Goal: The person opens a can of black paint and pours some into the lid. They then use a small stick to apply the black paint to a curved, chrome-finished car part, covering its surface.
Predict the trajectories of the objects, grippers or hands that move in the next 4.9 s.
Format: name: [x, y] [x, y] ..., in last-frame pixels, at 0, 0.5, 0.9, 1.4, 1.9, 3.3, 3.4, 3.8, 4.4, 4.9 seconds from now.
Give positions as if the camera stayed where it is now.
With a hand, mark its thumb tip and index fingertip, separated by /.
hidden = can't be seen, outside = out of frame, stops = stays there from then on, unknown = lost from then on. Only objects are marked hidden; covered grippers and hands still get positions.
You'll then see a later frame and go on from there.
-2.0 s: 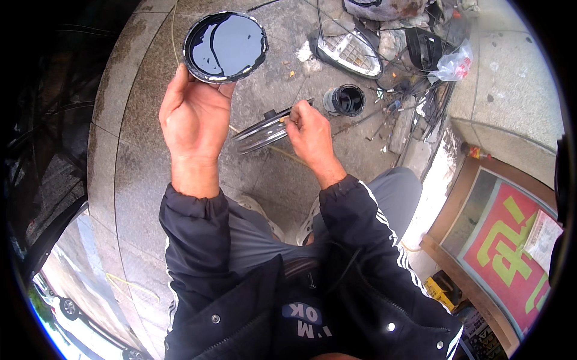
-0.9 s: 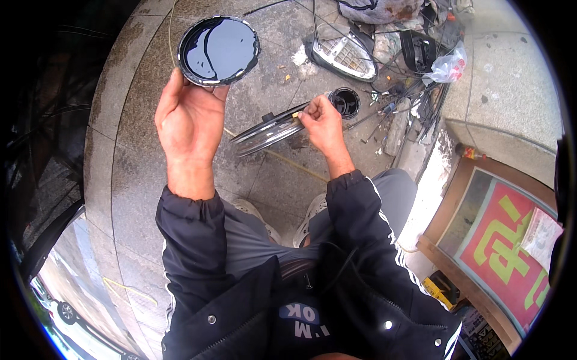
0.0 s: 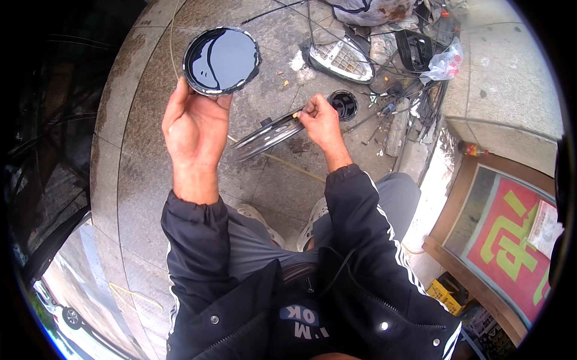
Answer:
round paint can lid: [222, 60] [221, 61] [224, 53] [223, 48] [203, 77] [329, 147] [329, 146] [325, 140] stops
small yellow applicator stick: [297, 115] [309, 111] [280, 125] [278, 129] [286, 133] [399, 153] [398, 153] [389, 147] [327, 153] [323, 158]
left hand: [178, 81]/[196, 59] [178, 82]/[195, 59] [181, 70]/[201, 47] [191, 68]/[209, 48] [185, 87]/[198, 78] [305, 149]/[311, 148] [305, 147]/[311, 147] [294, 145]/[296, 146] [251, 134]/[243, 112] [244, 128]/[230, 103]
right hand: [299, 114]/[308, 112] [311, 110]/[320, 106] [285, 126]/[293, 120] [281, 129]/[290, 123] [290, 134]/[300, 130] [402, 155]/[406, 148] [402, 155]/[405, 148] [391, 148]/[393, 142] [330, 154]/[331, 153] [325, 159]/[327, 160]

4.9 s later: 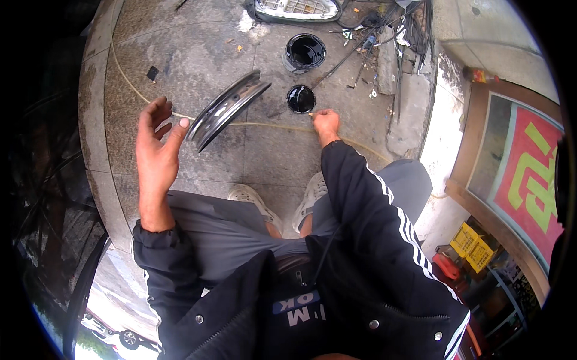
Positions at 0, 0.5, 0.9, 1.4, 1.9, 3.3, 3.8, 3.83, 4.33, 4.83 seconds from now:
shiny metal wheel rim: [227, 109] [227, 109] [227, 109] [228, 106] [220, 126] [239, 119] [244, 115] [244, 116] [244, 117] [242, 122]
small yellow applicator stick: [311, 113] [310, 102] [311, 98] [265, 91] [217, 117] [241, 114] [247, 112] [247, 112] [238, 116] [239, 109]
left hand: [182, 120]/[163, 100] [180, 120]/[161, 99] [211, 140]/[179, 103] [213, 136]/[198, 115] [215, 147]/[200, 121] [231, 146]/[211, 116] [233, 145]/[214, 115] stops
right hand: [314, 114]/[316, 115] [314, 102]/[315, 102] [313, 98]/[317, 96] [271, 92]/[273, 87] [223, 115]/[227, 112] [254, 115]/[244, 105] [258, 114]/[252, 103] [258, 113]/[252, 103] [249, 116]/[250, 105] [251, 109]/[251, 100]

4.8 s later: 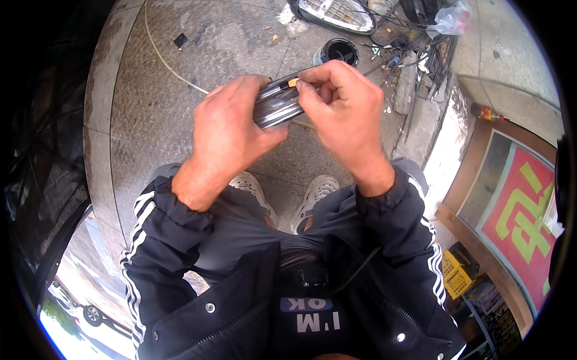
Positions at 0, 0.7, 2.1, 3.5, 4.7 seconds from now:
shiny metal wheel rim: [280, 101] [288, 89] [286, 99] [292, 101] [269, 101]
small yellow applicator stick: [294, 83] [339, 61] [342, 64] [335, 71] [275, 98]
left hand: [275, 120]/[267, 83] [250, 120]/[239, 80] [261, 129]/[241, 96] [257, 130]/[241, 97] [264, 123]/[244, 92]
right hand: [306, 86]/[309, 78] [345, 61]/[346, 61] [351, 71]/[355, 64] [341, 69]/[345, 68] [289, 112]/[294, 100]

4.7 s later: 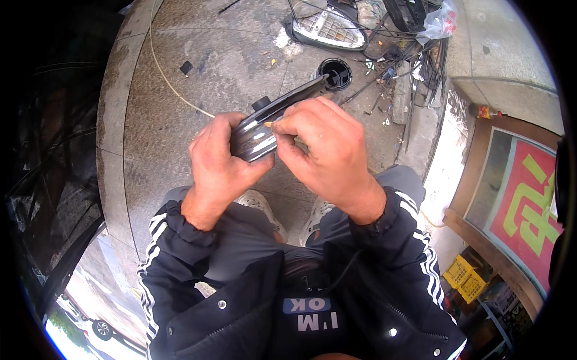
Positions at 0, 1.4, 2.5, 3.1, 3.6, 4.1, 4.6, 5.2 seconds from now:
shiny metal wheel rim: [266, 126] [283, 121] [291, 122] [286, 119] [284, 120] [282, 120] [284, 121] [273, 122]
small yellow applicator stick: [270, 124] [335, 84] [341, 80] [342, 78] [339, 76] [338, 82] [324, 91] [307, 90]
left hand: [265, 145]/[244, 120] [252, 149]/[232, 124] [254, 152]/[233, 126] [252, 151]/[229, 125] [253, 152]/[229, 125] [261, 149]/[239, 122] [267, 151]/[247, 121] [258, 148]/[239, 119]
right hand: [283, 135]/[285, 126] [344, 85]/[343, 82] [346, 80]/[347, 79] [347, 80]/[350, 77] [340, 79]/[343, 76] [347, 89]/[350, 83] [334, 102]/[337, 95] [321, 98]/[323, 91]

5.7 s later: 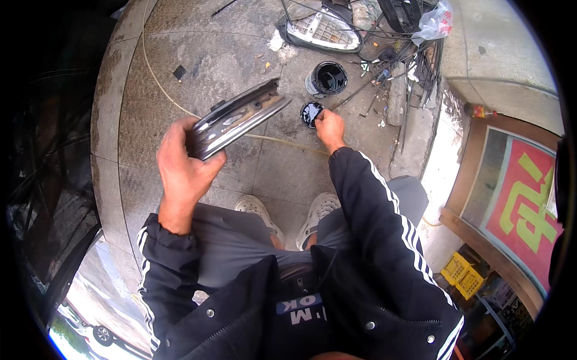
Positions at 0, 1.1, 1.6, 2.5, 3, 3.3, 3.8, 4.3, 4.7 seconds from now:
shiny metal wheel rim: [239, 119] [256, 117] [259, 117] [262, 122] [266, 126] [257, 117] [248, 123] [252, 119] [255, 112]
small yellow applicator stick: hidden [272, 141] [276, 141] [269, 155] [336, 122] [332, 118] [325, 113] [331, 111] [341, 108]
left hand: [213, 146]/[196, 121] [256, 142]/[246, 116] [260, 142]/[251, 116] [260, 150]/[252, 125] [257, 153]/[246, 129] [236, 146]/[218, 119] [227, 155]/[207, 128] [231, 150]/[213, 120] [237, 142]/[223, 112]
right hand: [317, 120]/[320, 118] [286, 144]/[288, 136] [287, 145]/[292, 140] [284, 160]/[282, 156] [347, 127]/[350, 118] [334, 117]/[336, 116] [327, 116]/[329, 113] [327, 116]/[329, 113] [346, 110]/[347, 104]

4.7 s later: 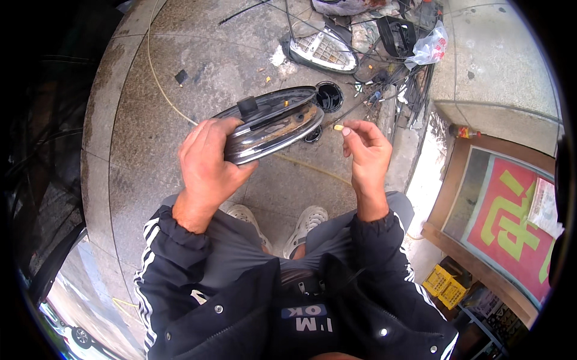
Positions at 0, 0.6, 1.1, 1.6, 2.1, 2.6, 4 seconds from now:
shiny metal wheel rim: [266, 126] [266, 130] [268, 131] [271, 137] [271, 142] [270, 140] [275, 136]
small yellow applicator stick: [339, 128] [291, 151] [296, 149] [326, 141] [327, 148] [281, 164] [314, 148]
left hand: [245, 152]/[238, 122] [266, 154]/[258, 127] [263, 154]/[257, 128] [253, 164]/[250, 139] [257, 169]/[252, 146] [266, 165]/[259, 140] [258, 161]/[255, 134]
right hand: [344, 129]/[345, 124] [300, 159]/[302, 149] [308, 154]/[311, 146] [337, 144]/[337, 136] [339, 153]/[338, 144] [294, 175]/[293, 164] [333, 154]/[331, 145]

